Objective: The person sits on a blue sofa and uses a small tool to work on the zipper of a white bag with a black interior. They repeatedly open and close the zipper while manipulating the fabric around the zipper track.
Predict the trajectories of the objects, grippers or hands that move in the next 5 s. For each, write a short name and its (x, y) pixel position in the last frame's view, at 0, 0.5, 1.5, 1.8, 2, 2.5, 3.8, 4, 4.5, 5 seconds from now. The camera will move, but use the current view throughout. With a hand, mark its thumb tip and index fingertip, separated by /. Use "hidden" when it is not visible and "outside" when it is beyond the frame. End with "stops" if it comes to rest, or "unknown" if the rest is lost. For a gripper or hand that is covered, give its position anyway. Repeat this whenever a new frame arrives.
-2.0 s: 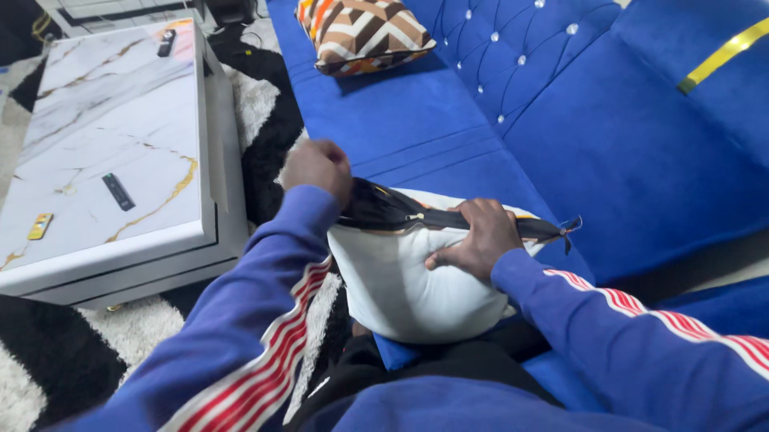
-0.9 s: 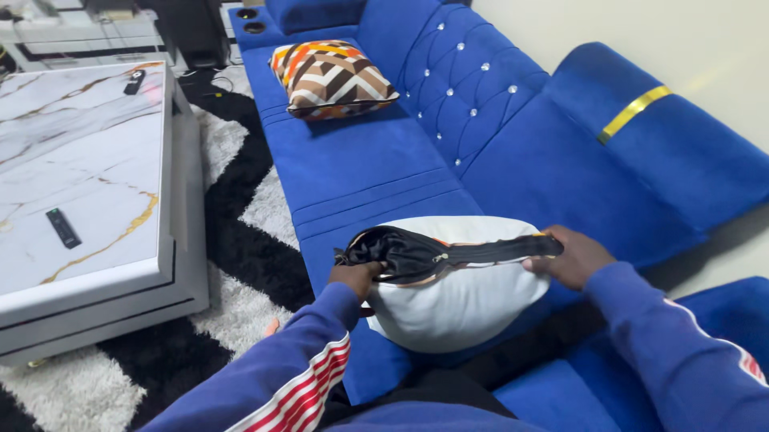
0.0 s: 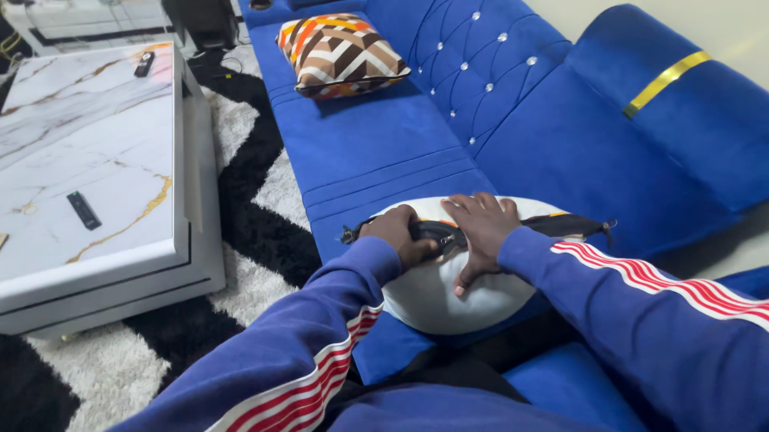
white cushion with black zipper: (466, 262) (461, 249) (466, 263) (467, 266) (467, 267) (468, 266) (467, 259) (469, 260) (463, 245) (456, 245)
left hand: (431, 245)/(414, 222) (411, 242)/(422, 232) (414, 240)/(417, 239) (430, 249)/(422, 247) (433, 255)/(429, 256) (447, 257)/(437, 255) (437, 262)/(438, 214) (422, 251)/(428, 217) (418, 226)/(418, 211) (433, 220)/(423, 207)
right hand: (463, 300)/(444, 201) (444, 271)/(443, 201) (444, 287)/(442, 213) (444, 289)/(442, 215) (444, 291)/(443, 216) (443, 286)/(445, 216) (449, 285)/(447, 207) (445, 283)/(447, 216) (437, 238)/(434, 219) (440, 224)/(441, 217)

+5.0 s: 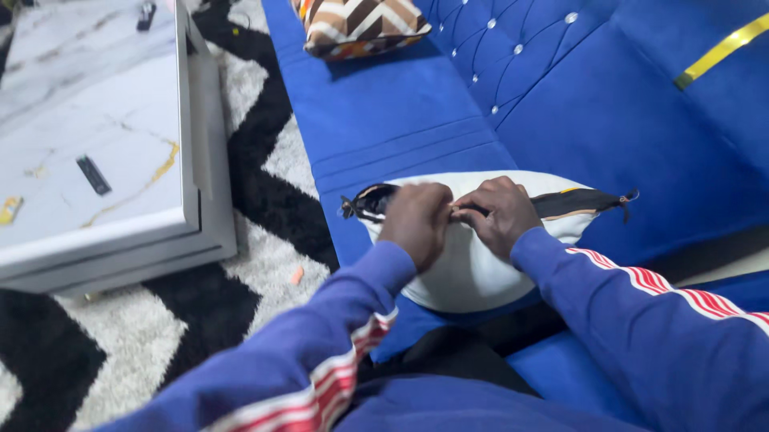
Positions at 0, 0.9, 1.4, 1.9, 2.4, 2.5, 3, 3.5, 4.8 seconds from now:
white cushion with black zipper: (475, 239) (479, 248) (479, 254) (478, 252) (478, 260) (479, 261) (485, 265) (485, 258) (491, 260)
left hand: (450, 211)/(440, 197) (450, 222)/(427, 210) (451, 233)/(433, 222) (421, 222)/(416, 213) (392, 198)/(377, 191) (376, 207)/(364, 197) (416, 282)/(422, 245) (415, 293)/(424, 239) (440, 231)/(445, 234)
right hand: (457, 215)/(458, 207) (459, 232)/(462, 221) (461, 239)/(464, 227) (460, 241)/(464, 224) (464, 245)/(469, 225) (466, 245)/(468, 223) (462, 226)/(469, 219) (449, 296)/(435, 186) (460, 254)/(449, 219)

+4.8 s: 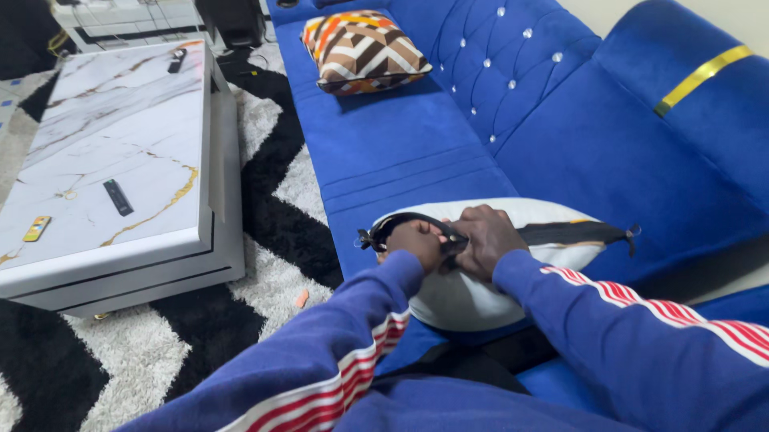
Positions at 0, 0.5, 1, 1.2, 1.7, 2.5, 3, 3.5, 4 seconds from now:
left hand: (439, 236)/(443, 239) (446, 245)/(434, 244) (417, 235)/(407, 232) (385, 213)/(381, 214) (382, 245)/(372, 219) (376, 243)/(367, 216) (390, 252)/(384, 236) (381, 239)/(383, 232) (383, 231)/(378, 227)
right hand: (457, 255)/(445, 223) (450, 257)/(441, 220) (442, 275)/(446, 221) (442, 277)/(445, 217) (442, 284)/(445, 213) (408, 254)/(413, 233) (401, 260)/(414, 244) (415, 249)/(417, 226) (421, 249)/(427, 230)

